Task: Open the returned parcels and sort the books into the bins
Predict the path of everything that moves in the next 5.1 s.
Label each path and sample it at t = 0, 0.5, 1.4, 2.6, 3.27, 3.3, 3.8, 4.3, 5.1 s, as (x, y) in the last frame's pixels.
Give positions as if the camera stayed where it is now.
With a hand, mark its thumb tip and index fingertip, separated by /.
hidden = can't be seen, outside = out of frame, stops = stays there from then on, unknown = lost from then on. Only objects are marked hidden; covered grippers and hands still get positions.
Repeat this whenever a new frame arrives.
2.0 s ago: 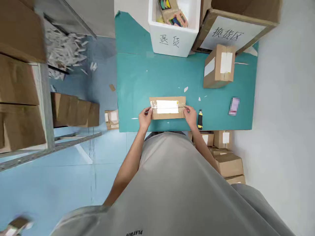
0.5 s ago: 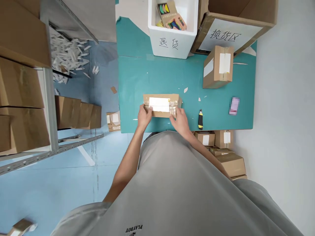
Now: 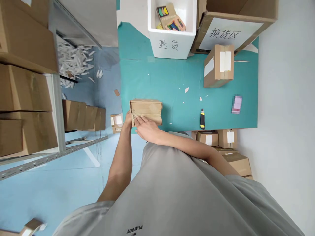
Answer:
long cardboard parcel: (146, 111) (167, 109) (172, 105) (173, 105) (173, 105) (173, 105) (172, 105) (170, 105) (169, 105)
tall cardboard parcel with white labels: (220, 66) (220, 66) (220, 66) (222, 63) (201, 61) stops
black and yellow utility knife: (202, 119) (202, 119) (202, 119) (202, 119) (202, 119) (202, 119) (202, 119) (192, 115) (170, 108)
right hand: (136, 129)/(132, 120) (178, 109)/(180, 106) unknown

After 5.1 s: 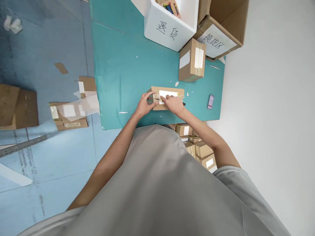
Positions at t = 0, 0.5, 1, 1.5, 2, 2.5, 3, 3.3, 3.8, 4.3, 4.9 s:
long cardboard parcel: (167, 98) (168, 97) (168, 98) (159, 98) (174, 101) (176, 102) (177, 101) (177, 101) (177, 101) (176, 101) (179, 101)
black and yellow utility knife: (171, 101) (188, 101) (192, 101) (183, 106) (191, 101) (187, 106) (174, 110) (175, 109) (177, 114) (176, 114) (194, 103)
left hand: (157, 103)/(155, 92) (157, 101)/(153, 92) (157, 100)/(150, 91) (139, 99)/(131, 94) (159, 97)/(157, 93) (164, 98)/(165, 92) (164, 98)/(165, 93) (164, 98)/(164, 93) (163, 98)/(163, 93) (165, 96)/(162, 92) (188, 103)/(186, 95)
right hand: (167, 101)/(162, 97) (181, 101)/(177, 101) (188, 101)/(186, 101) (175, 100)/(178, 105) (185, 100)/(185, 104) (182, 107)/(180, 106) (172, 112)/(169, 107) (172, 112)/(169, 108) (174, 115)/(169, 110) (172, 115)/(167, 110) (191, 104)/(188, 101)

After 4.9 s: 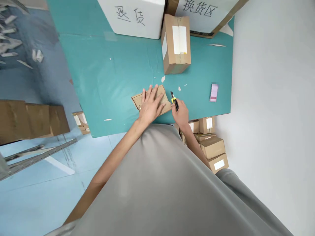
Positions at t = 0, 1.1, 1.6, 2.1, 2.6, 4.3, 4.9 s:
long cardboard parcel: (152, 103) (150, 103) (149, 102) (150, 103) (151, 103) (137, 110) (152, 104)
black and yellow utility knife: (175, 102) (171, 106) (173, 129) (170, 106) (170, 107) (163, 110) (170, 102)
left hand: (166, 103)/(165, 93) (163, 104)/(164, 96) (161, 103)/(163, 94) (162, 104)/(162, 94) (163, 105)/(163, 97) (132, 121)/(117, 107) (141, 113)/(136, 100)
right hand: (173, 103)/(171, 99) (170, 108)/(170, 101) (178, 129)/(176, 128) (171, 109)/(170, 102) (172, 110)/(169, 107) (159, 104)/(161, 110) (170, 104)/(170, 97)

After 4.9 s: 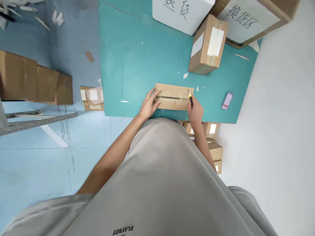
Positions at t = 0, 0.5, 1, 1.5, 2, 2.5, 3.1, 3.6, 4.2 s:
long cardboard parcel: (174, 97) (173, 96) (173, 95) (174, 96) (174, 95) (174, 95) (177, 97) (177, 97) (184, 100)
black and yellow utility knife: (190, 99) (165, 98) (167, 96) (173, 98) (171, 98) (172, 97) (196, 101) (197, 102) hidden
left hand: (162, 102)/(159, 89) (160, 99)/(160, 90) (161, 99)/(160, 90) (162, 95)/(159, 96) (164, 93)/(162, 95) (165, 94)/(162, 95) (166, 94)/(162, 96) (171, 93)/(166, 95) (203, 101)/(198, 97)
right hand: (190, 101)/(191, 95) (168, 100)/(166, 98) (172, 97)/(170, 99) (176, 100)/(173, 99) (175, 100)/(171, 99) (176, 99)/(172, 99) (199, 104)/(195, 102) (196, 105)/(196, 100) (197, 102)/(192, 99)

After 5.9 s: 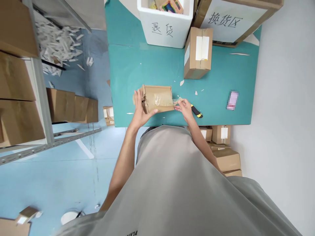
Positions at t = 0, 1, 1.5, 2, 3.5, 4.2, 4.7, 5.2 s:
long cardboard parcel: (157, 99) (150, 97) (162, 101) (163, 104) (161, 102) (158, 102) stops
strip of clear packing tape: (175, 102) (198, 98) (213, 103) (219, 105) (224, 111) (171, 100) (144, 95) (115, 93)
left hand: (157, 111)/(139, 89) (140, 99)/(136, 89) (150, 100)/(149, 91) (153, 103)/(152, 95) (154, 101)/(139, 92) (165, 102)/(164, 100) (125, 94)/(121, 84) (112, 96)/(112, 90)
right hand: (177, 98)/(179, 102) (225, 101)/(225, 102) (240, 106)/(244, 104) (252, 108)/(257, 108) (271, 116)/(277, 115) (162, 103)/(162, 103) (170, 90)/(169, 92) (113, 102)/(116, 97)

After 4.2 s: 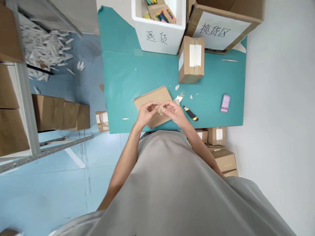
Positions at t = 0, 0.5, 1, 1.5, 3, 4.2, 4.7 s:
long cardboard parcel: (155, 106) (155, 106) (155, 106) (155, 106) (155, 101) (144, 98) (144, 98)
strip of clear packing tape: (168, 106) (140, 101) (111, 101) (20, 69) hidden hidden hidden
left hand: (162, 107)/(161, 105) (122, 101)/(117, 91) (108, 104)/(107, 97) (98, 84)/(89, 73) (152, 113)/(147, 106) (145, 106)/(142, 107) (151, 103)/(151, 104)
right hand: (159, 109)/(159, 109) (166, 96)/(165, 97) (109, 110)/(112, 104) (169, 100)/(175, 97) (165, 111)/(168, 102) (154, 106)/(159, 105) (155, 106)/(161, 106)

